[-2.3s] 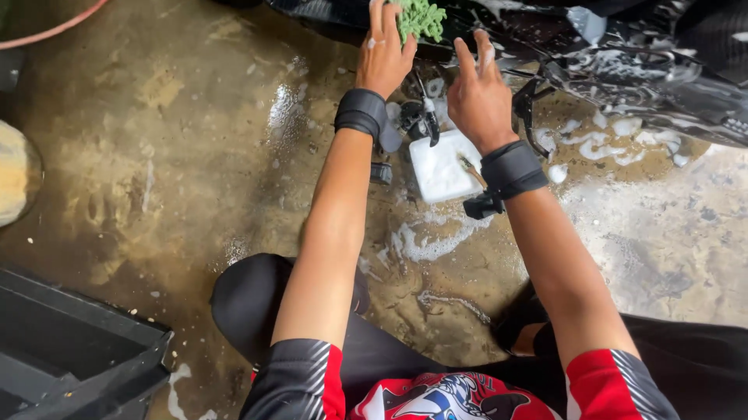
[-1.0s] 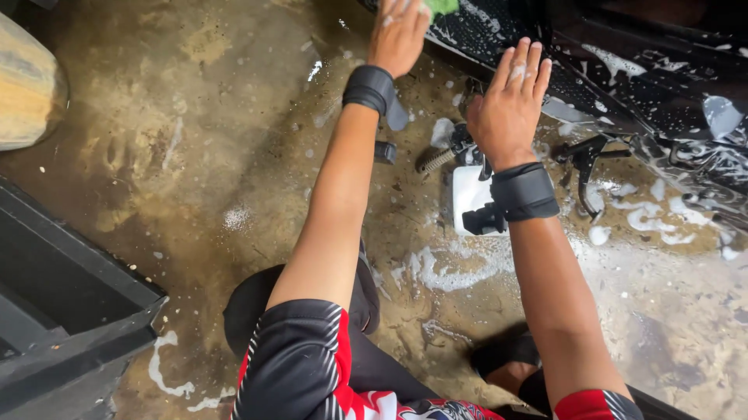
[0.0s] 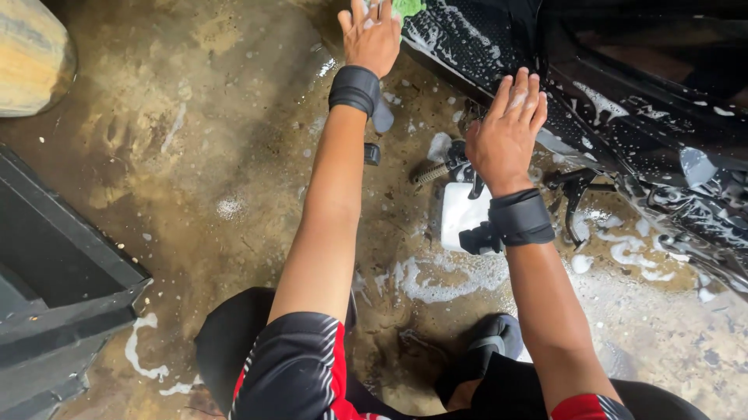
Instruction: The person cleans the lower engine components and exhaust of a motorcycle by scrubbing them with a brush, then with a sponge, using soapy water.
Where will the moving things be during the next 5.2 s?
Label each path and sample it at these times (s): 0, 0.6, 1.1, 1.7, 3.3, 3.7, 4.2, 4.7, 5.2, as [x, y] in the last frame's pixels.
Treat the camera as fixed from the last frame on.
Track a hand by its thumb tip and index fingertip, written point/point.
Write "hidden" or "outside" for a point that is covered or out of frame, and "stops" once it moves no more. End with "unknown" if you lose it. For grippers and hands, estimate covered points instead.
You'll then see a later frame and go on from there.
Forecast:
green microfiber sponge: [404, 7] [408, 14] [417, 23] [428, 34] hidden [515, 49] [568, 86] [572, 80] [515, 26]
right hand: [476, 124]/[512, 76] [496, 114]/[514, 79] [513, 114]/[512, 92] [513, 113]/[514, 96] [527, 114]/[538, 75] [539, 127]/[547, 100] [558, 147]/[576, 120] [568, 158]/[592, 119] [527, 122]/[552, 80]

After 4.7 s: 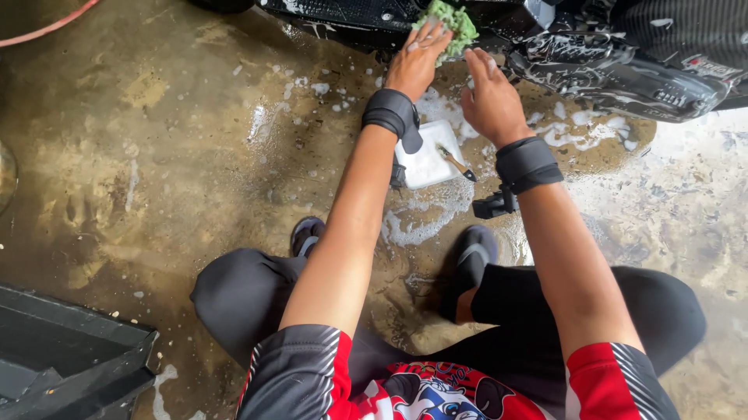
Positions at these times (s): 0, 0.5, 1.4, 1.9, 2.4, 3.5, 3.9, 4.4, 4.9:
green microfiber sponge: [450, 27] outside [341, 49] [356, 40] [275, 32] [436, 45] [488, 23] [463, 20] [417, 57]
left hand: [427, 53]/[449, 30] [387, 26]/outside [363, 31]/[364, 48] [380, 22]/[385, 47] [296, 18]/[301, 30] [444, 46]/[439, 49] [485, 29]/[481, 28] [455, 37]/[450, 44] [394, 79]/[383, 85]
right hand: [469, 91]/[471, 49] [426, 75]/[427, 32] [430, 66]/[422, 57] [452, 60]/[444, 43] [458, 48]/[441, 31] [461, 72]/[462, 50] [470, 58]/[487, 37] [452, 44]/[460, 32] [414, 64]/[421, 69]

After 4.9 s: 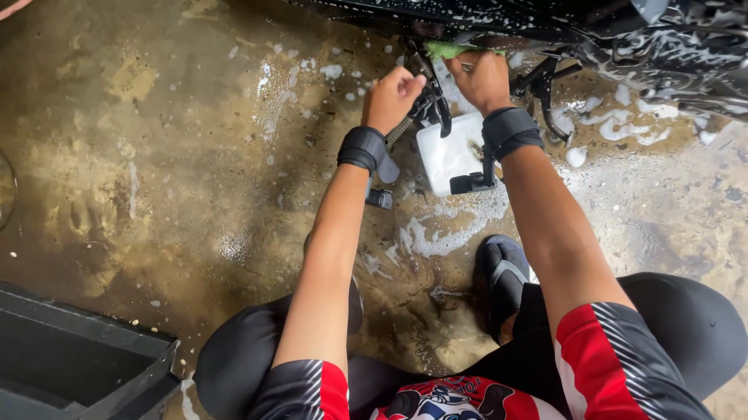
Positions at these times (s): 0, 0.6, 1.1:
left hand: [423, 78]/[410, 84] [434, 101]/[409, 61] [443, 107]/[414, 67]
right hand: [448, 59]/[454, 63] [434, 76]/[454, 79] [439, 66]/[446, 67]

